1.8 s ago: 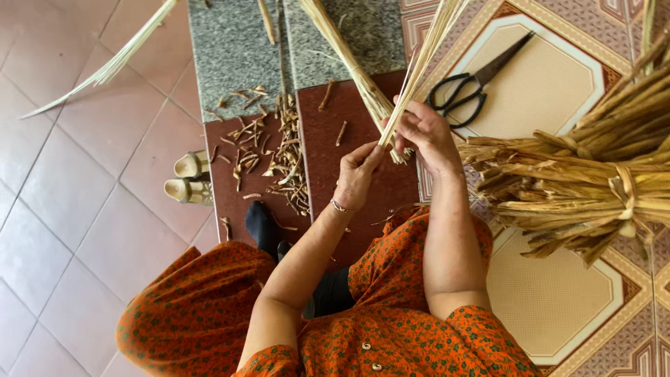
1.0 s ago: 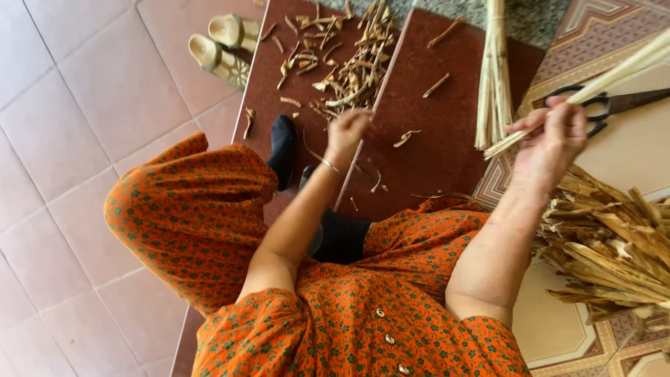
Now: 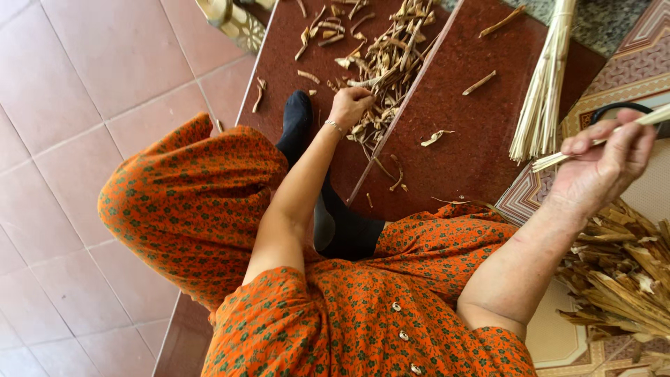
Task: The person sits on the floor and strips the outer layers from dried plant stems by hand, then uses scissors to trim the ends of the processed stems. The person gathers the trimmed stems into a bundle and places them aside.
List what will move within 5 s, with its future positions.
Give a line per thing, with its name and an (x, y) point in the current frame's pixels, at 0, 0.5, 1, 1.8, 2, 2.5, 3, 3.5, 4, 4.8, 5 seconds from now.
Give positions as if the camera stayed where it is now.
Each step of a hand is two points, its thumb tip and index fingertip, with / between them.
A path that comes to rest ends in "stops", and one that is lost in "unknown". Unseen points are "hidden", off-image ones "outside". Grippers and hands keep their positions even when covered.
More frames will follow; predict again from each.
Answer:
thin bundle of pale stripped stems: (633, 126) (486, 79) (495, 77) (644, 114) (665, 115) (653, 108) outside outside outside (649, 158) (661, 159)
thin tying strip of plant fiber: (372, 94) (478, 161) (507, 177) (522, 195) (527, 200) (521, 191) (524, 204) (543, 208) (543, 218) (543, 198) (534, 201)
left hand: (373, 97)/(373, 94) (464, 157)/(470, 150) (492, 179)/(500, 164) (514, 200)/(517, 200) (509, 210)/(528, 208) (499, 192)/(516, 188) (512, 204)/(500, 201) (521, 214)/(521, 207) (515, 222)/(533, 220) (527, 187)/(517, 195) (514, 205)/(508, 195)
right hand: (631, 124)/(615, 120) (494, 184)/(498, 153) (511, 194)/(521, 183) (516, 198)/(521, 182) (516, 195)/(522, 179) (522, 190)/(524, 176) (519, 210)/(527, 196) (538, 207)/(543, 196) (542, 218)/(547, 204) (543, 210)/(558, 210) (544, 206)/(559, 204)

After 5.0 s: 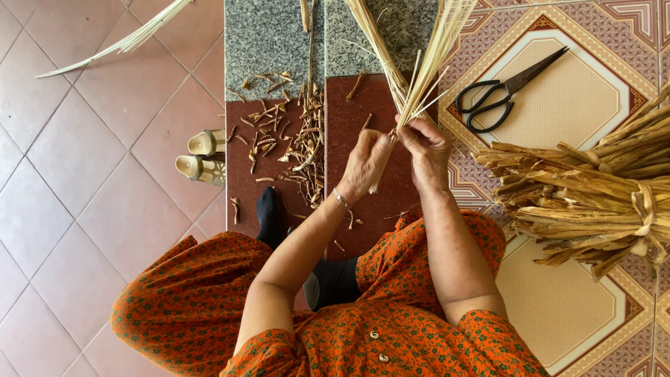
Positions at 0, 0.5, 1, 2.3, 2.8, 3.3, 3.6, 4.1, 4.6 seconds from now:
thin bundle of pale stripped stems: (427, 68) (304, 70) (336, 89) (383, 41) (385, 43) (444, 54) hidden hidden hidden
thick bundle of pale stripped stems: (381, 52) (382, 55) (368, 101) (410, 11) (411, 23) (470, 45) (497, 48) (601, 86) (664, 151)
tied bundle of golden dried stems: (623, 216) (623, 216) (623, 216) (660, 188) (656, 195) (639, 186) (637, 178) (620, 175) (634, 207)
tied bundle of brown dried stems: (633, 147) (633, 147) (633, 147) (633, 147) (633, 147) (633, 147) (615, 141) (611, 130) (591, 164)
thin tying strip of plant fiber: (396, 133) (323, 128) (350, 132) hidden hidden hidden hidden hidden hidden
left hand: (387, 142)/(386, 142) (338, 148)/(344, 145) (355, 150)/(365, 149) (381, 156)/(376, 147) (381, 155)/(375, 148) (406, 173)/(402, 165) (416, 181)/(410, 172) (503, 175)/(503, 165) (523, 207)/(523, 152)
right hand: (401, 131)/(405, 124) (406, 133)/(428, 105) (381, 155)/(379, 146) (629, 183)/outside (653, 215)/outside (641, 204)/outside (655, 230)/(660, 245) (604, 228)/(613, 225) (582, 262)/(603, 268)

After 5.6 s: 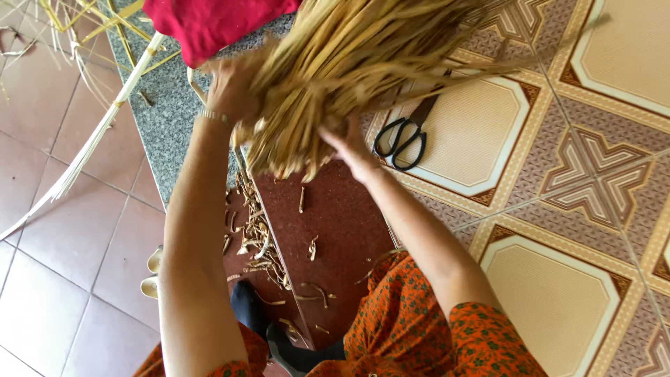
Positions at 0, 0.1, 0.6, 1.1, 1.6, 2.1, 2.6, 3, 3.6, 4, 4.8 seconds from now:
tied bundle of golden dried stems: (335, 68) (328, 50) (284, 77) (264, 85) (242, 94) (249, 178) stops
black-handled scissors: (416, 120) (416, 120) (416, 120) (399, 118) (409, 120) (412, 128) (391, 172) (367, 185) (372, 171) (370, 173) (388, 173)
left hand: (267, 88)/(272, 43) (276, 99)/(271, 58) (226, 96)/(227, 67) unknown
right hand: (324, 132)/(361, 93) (309, 131)/(350, 91) (320, 156)/(320, 145) (381, 146)/(397, 135) (396, 151)/(406, 131) (411, 163)/(418, 136) (391, 199)/(394, 174) (366, 210)/(375, 183) (369, 204)/(380, 173) (371, 206)/(378, 179) (392, 201)/(396, 177)

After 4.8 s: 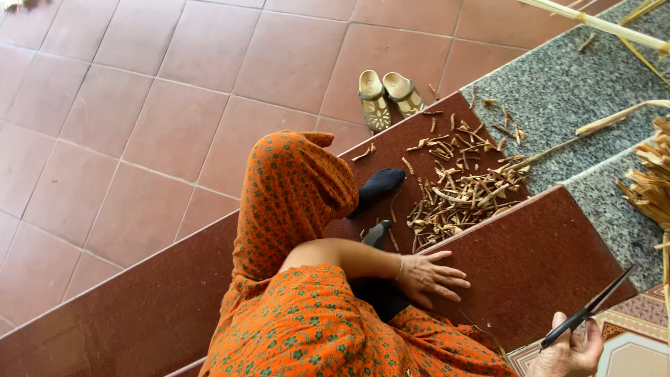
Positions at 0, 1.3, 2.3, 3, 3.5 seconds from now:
black-handled scissors: (584, 312) (575, 298) (596, 330) (607, 322) (596, 308)
left hand: (430, 306)/(459, 298) (468, 208)/(472, 200) (489, 176)/(487, 171) (450, 170)/(439, 164) (430, 175)/(437, 170)
right hand: (558, 320)/(586, 323) (555, 310)/(585, 314) (546, 319)/(583, 311) (583, 316)/(608, 321) (568, 303)/(597, 315)

